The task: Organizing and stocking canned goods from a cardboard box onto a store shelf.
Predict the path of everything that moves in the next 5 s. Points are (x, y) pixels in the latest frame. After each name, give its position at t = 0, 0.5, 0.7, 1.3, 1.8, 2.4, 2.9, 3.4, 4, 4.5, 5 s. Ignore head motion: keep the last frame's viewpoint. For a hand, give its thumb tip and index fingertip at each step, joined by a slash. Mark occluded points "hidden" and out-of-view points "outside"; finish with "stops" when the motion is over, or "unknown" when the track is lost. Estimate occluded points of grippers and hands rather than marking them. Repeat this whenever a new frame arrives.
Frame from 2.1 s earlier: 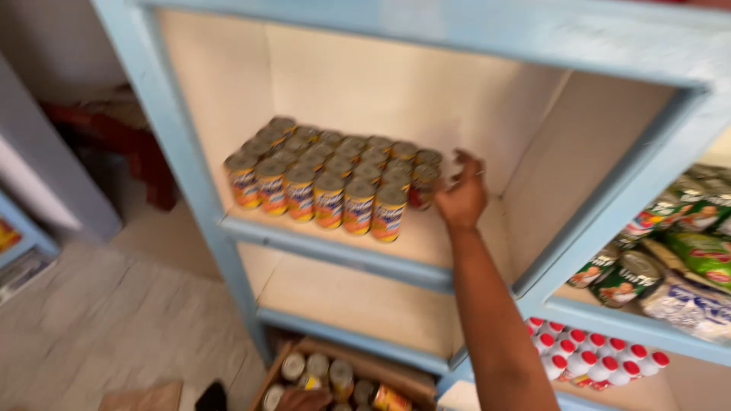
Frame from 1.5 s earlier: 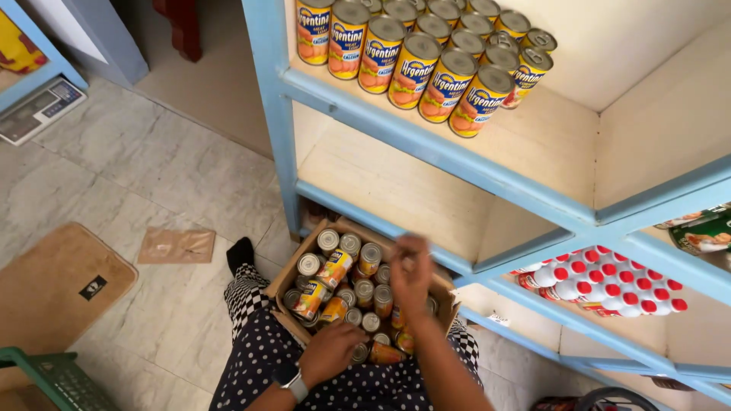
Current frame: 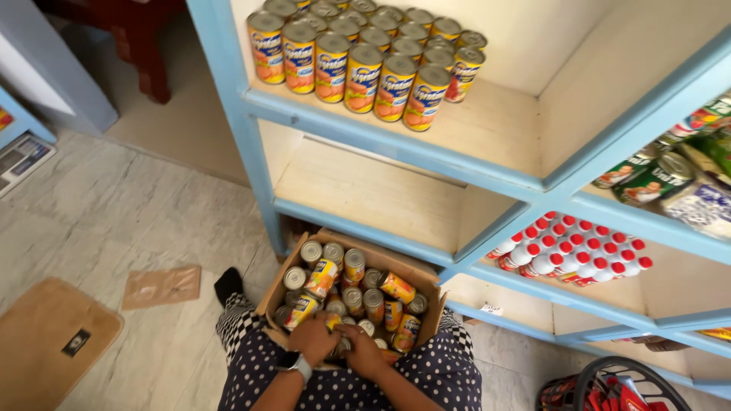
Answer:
yellow Argentina corned beef can: (331, 323) (352, 330) (366, 309) (475, 137) (452, 142) (450, 138) (449, 137) (453, 136) (475, 118) (480, 103) (480, 95)
left hand: (337, 333)/(326, 315) (353, 316)/(343, 318) (368, 322)/(365, 289) (472, 164)/(496, 104) (444, 139)/(458, 121) (458, 136)/(467, 128) (459, 128)/(461, 121) (449, 112)/(467, 120) (471, 101)/(472, 102) (490, 80)/(484, 83) (494, 70)/(486, 75)
right hand: (342, 353)/(335, 325) (348, 347)/(355, 312) (362, 329)/(372, 297) (456, 157)/(492, 107) (442, 154)/(467, 117) (440, 148)/(472, 115) (433, 152)/(472, 117) (443, 144)/(470, 115) (475, 121)/(495, 98) (491, 93)/(503, 81) (480, 90)/(501, 75)

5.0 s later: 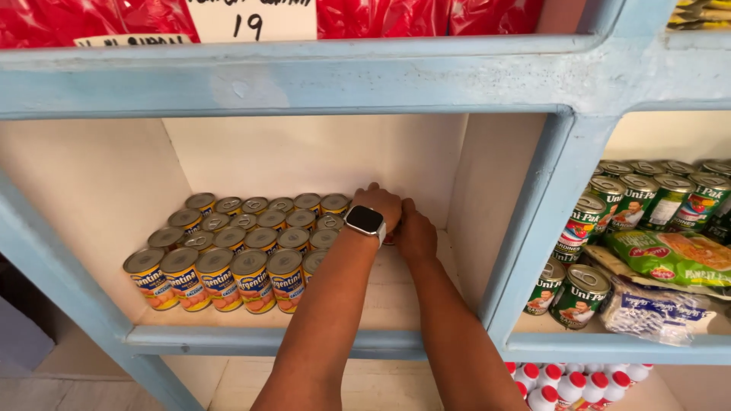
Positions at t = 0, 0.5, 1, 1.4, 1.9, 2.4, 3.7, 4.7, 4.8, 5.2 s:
yellow Argentina corned beef can: (391, 234) (388, 218) (379, 222) stops
yellow Argentina corned beef can: hidden hidden hidden hidden hidden hidden (382, 372) (390, 267) (392, 264) (390, 249)
left hand: (394, 211)/(391, 214) (388, 281)/(397, 265) (386, 343)/(398, 329) (367, 377)/(382, 363) outside outside outside/(340, 382) (384, 301)/(373, 284) (385, 300)/(375, 285) (382, 296)/(376, 263)
right hand: (390, 229)/(403, 212) (388, 230)/(399, 205) (410, 225)/(418, 199) outside outside outside (356, 410)/(386, 354) (383, 280)/(395, 254) (385, 276)/(397, 250) (386, 260)/(397, 236)

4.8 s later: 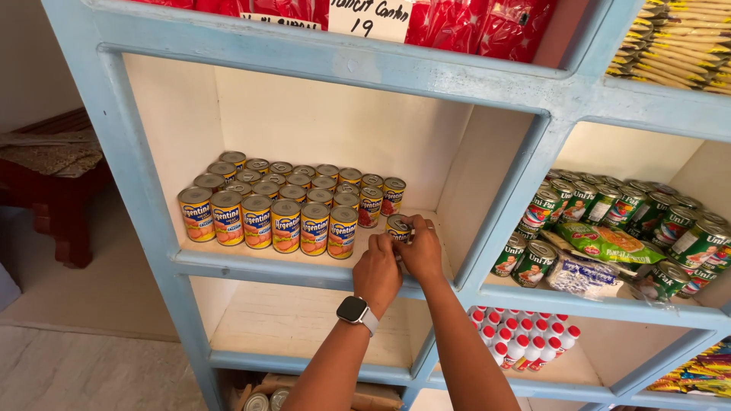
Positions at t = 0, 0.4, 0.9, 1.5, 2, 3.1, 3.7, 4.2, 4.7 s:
yellow Argentina corned beef can: (399, 232) (396, 220) (395, 216) (391, 205) stops
left hand: (395, 257)/(389, 243) (391, 255)/(387, 228) (387, 245)/(386, 207) (387, 220)/(383, 198) (389, 227)/(382, 201) (390, 327)/(391, 312) outside outside outside
right hand: (394, 240)/(405, 220) (394, 228)/(404, 209) (392, 222)/(401, 207) (389, 202)/(398, 198) (394, 210)/(396, 193) (394, 328)/(398, 316) outside outside outside

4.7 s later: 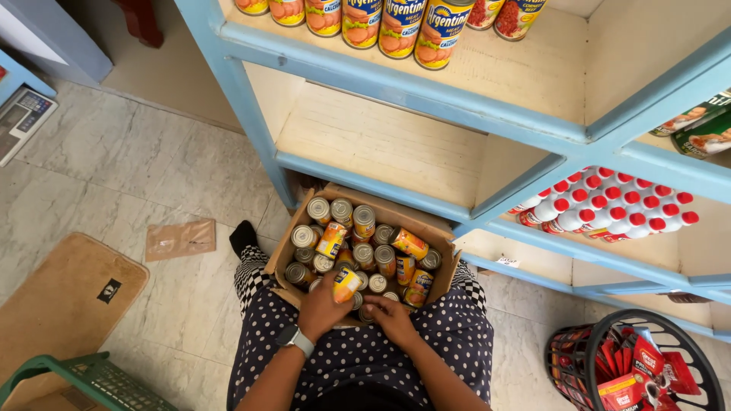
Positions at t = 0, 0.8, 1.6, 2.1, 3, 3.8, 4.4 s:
yellow Argentina corned beef can: (517, 16) (517, 16) (517, 16) (517, 16) (517, 16) outside outside
yellow Argentina corned beef can: (346, 284) (375, 296) (536, 41) (486, 50) (482, 27) (498, 18) (498, 18)
left hand: (352, 302)/(337, 271) (378, 316)/(362, 264) (481, 42)/(531, 10) (470, 31)/(485, 30) outside (446, 115)/(469, 89) (377, 200)/(385, 170)
right hand: (368, 306)/(363, 298) (366, 304)/(366, 280) (493, 65)/(542, 1) (463, 70)/(497, 19) (461, 46)/(492, 14) (525, 17)/outside (396, 231)/(397, 222)

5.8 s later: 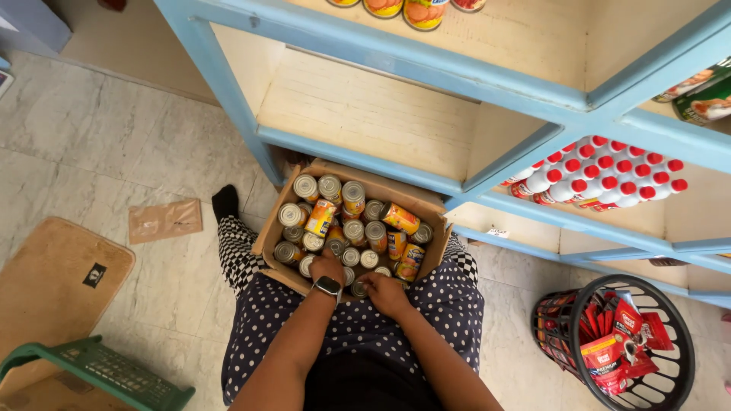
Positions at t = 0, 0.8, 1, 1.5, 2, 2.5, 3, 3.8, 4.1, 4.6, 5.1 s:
yellow Argentina corned beef can: hidden (357, 262) (364, 240) (471, 112) outside (506, 16) outside outside outside stops
left hand: (338, 270)/(331, 265) (352, 271)/(347, 247) (363, 252)/(360, 221) (497, 128)/(476, 52) (532, 7)/outside (510, 24)/outside outside outside (500, 68)/(543, 16) (377, 195)/(390, 171) (298, 272)/(301, 263)
right hand: (362, 287)/(359, 279) (360, 282)/(363, 252) (371, 264)/(373, 232) (435, 147)/(473, 97) (473, 26)/outside (470, 47)/outside (484, 24)/outside outside outside (458, 172)/(475, 158) (349, 302)/(343, 294)

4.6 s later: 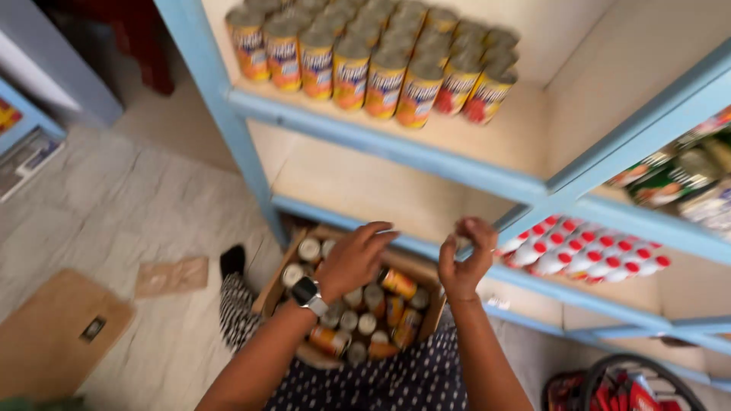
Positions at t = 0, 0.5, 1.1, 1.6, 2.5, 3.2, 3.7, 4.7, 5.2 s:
yellow Argentina corned beef can: hidden hidden hidden (352, 330) (381, 296) (467, 123) (460, 122) (455, 97) (455, 97)
left hand: (383, 252)/(395, 232) (306, 323)/(309, 315) (342, 307)/(338, 289) (348, 320)/(334, 308) (379, 306)/(380, 267) (468, 144)/(485, 95) (452, 133)/(469, 106) (430, 174)/(441, 132) (272, 356)/(271, 335)
right hand: (453, 236)/(466, 224) (352, 359)/(346, 350) (360, 356)/(360, 344) (362, 351)/(367, 326) (374, 310)/(388, 283) (457, 140)/(480, 101) (443, 147)/(468, 113) (446, 128)/(476, 102) (395, 343)/(398, 329)

